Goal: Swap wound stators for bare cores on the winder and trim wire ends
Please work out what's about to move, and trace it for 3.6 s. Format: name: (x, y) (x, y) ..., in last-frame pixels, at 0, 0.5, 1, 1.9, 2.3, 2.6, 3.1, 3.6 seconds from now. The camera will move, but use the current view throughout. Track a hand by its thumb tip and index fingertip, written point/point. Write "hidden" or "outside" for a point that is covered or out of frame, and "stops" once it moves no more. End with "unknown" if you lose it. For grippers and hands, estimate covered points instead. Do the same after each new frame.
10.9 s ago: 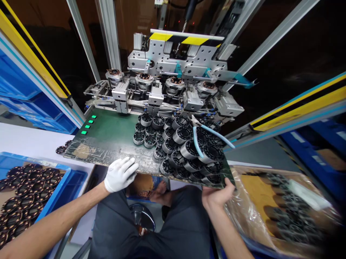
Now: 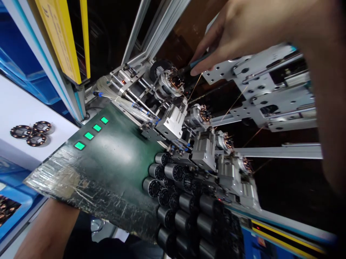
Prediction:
light blue handled wire cutters: hidden outside outside (233, 248) stops
copper-wound stator: (174, 81) (174, 81) (174, 81) (174, 81) (175, 81) (175, 84) (170, 81) (130, 129)
copper-wound stator: (203, 114) (203, 114) (203, 114) (203, 114) (203, 114) (209, 111) (206, 107) (141, 164)

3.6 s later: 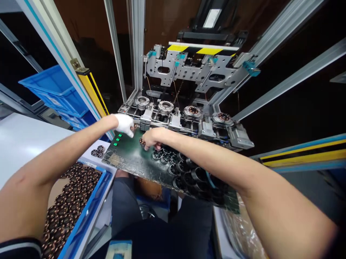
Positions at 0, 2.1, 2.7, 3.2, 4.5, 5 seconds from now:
copper-wound stator: (134, 129) hidden (128, 139) stops
copper-wound stator: (192, 112) (195, 111) (194, 106) (133, 149) (125, 143) (124, 143)
copper-wound stator: (222, 118) (225, 116) (213, 119) (199, 123) (132, 145) (132, 145)
left hand: (132, 135)/(127, 129) (206, 108)/(203, 106) (197, 118)/(192, 98) (134, 158)/(129, 152) (126, 148)/(127, 132) (153, 163)/(153, 160)
right hand: (145, 152)/(148, 150) (212, 122)/(220, 121) unknown

